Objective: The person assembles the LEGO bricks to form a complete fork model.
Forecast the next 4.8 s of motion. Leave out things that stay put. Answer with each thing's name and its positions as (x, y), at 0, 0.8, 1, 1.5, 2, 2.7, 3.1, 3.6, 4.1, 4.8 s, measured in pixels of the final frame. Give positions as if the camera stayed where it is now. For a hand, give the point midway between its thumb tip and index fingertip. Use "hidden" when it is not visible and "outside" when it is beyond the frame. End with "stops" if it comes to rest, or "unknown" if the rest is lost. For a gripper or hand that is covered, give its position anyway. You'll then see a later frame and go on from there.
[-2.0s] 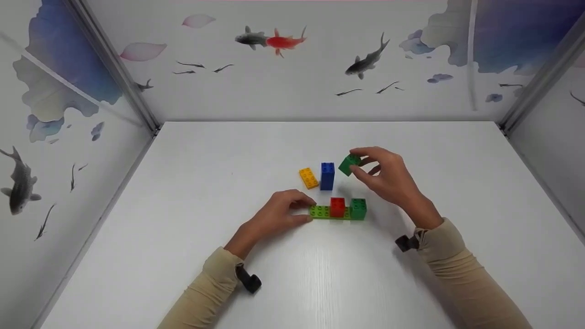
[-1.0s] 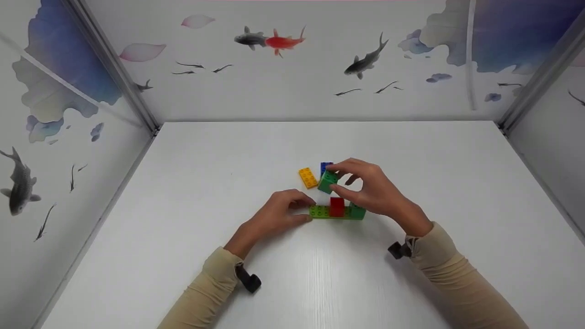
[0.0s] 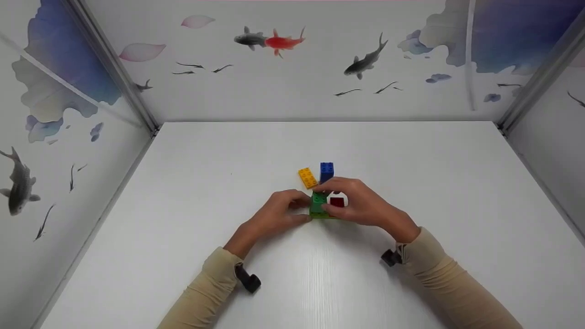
right hand: (323, 202) (321, 206) (320, 205) (322, 209) (322, 210) (322, 210) (322, 210) (322, 211) (323, 210) (346, 209)

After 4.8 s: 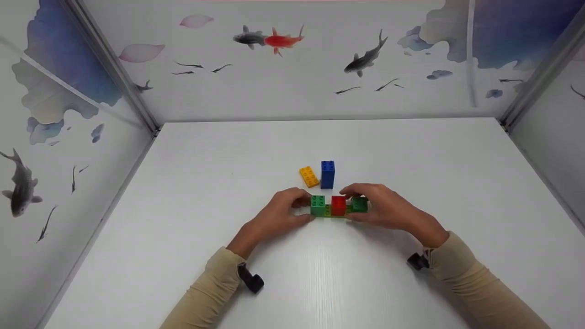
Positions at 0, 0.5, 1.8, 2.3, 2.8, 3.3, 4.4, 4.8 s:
flat yellow LEGO plate: (309, 176) (309, 176) (310, 178) (303, 181) (300, 184) (304, 191) (332, 213) (335, 214)
left hand: (318, 210) (318, 210) (313, 177) (308, 182) (302, 187) (303, 193) (325, 211) (327, 208)
right hand: (348, 207) (356, 212) (356, 212) (356, 212) (359, 212) (358, 210) (356, 205) (356, 205)

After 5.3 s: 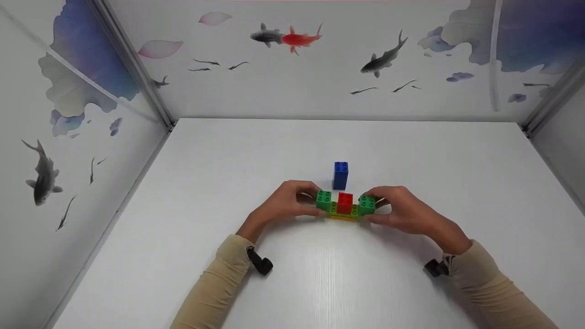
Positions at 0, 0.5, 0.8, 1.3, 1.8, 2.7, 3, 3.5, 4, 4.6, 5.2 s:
green square LEGO brick: (324, 200) (323, 201) (323, 201) (323, 201) (324, 204) (323, 206) (325, 199) (330, 190) (332, 173) (330, 173) (327, 172)
lime LEGO plate with red and green bricks: (345, 207) (344, 207) (344, 206) (345, 206) (345, 208) (345, 208) (347, 203) (353, 194) (356, 180) (354, 178) (351, 178)
flat yellow LEGO plate: (343, 218) (343, 218) (343, 218) (343, 218) (344, 218) (344, 219) (346, 213) (350, 204) (352, 191) stops
tall blue LEGO brick: (340, 175) (340, 175) (340, 175) (340, 175) (340, 175) (340, 175) (340, 175) (340, 175) (342, 185) (346, 198) (346, 199)
left hand: (328, 207) (327, 208) (327, 208) (326, 210) (326, 211) (324, 178) (335, 173) (340, 174) (342, 184) (347, 195) (331, 179)
right hand: (367, 211) (366, 212) (366, 211) (365, 212) (366, 214) (367, 211) (369, 207) (374, 199) (381, 187) (379, 181) (376, 182)

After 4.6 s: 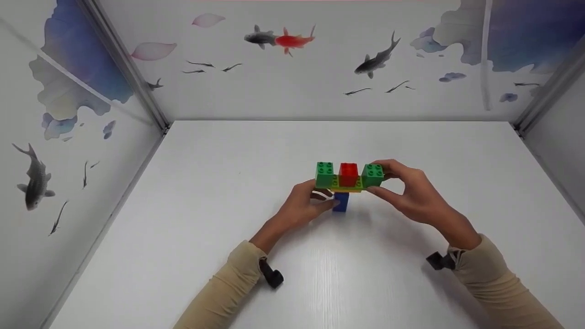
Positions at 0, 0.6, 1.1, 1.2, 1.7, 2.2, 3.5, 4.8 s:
lime LEGO plate with red and green bricks: (348, 178) (346, 178) (345, 180) (345, 180) (345, 182) (344, 182) (345, 171) (337, 175)
left hand: (342, 195) (326, 180) (323, 183) (323, 183) (323, 184) (322, 186) (322, 173) (319, 172)
right hand: (374, 181) (370, 182) (370, 184) (370, 184) (369, 185) (368, 184) (374, 172) (363, 175)

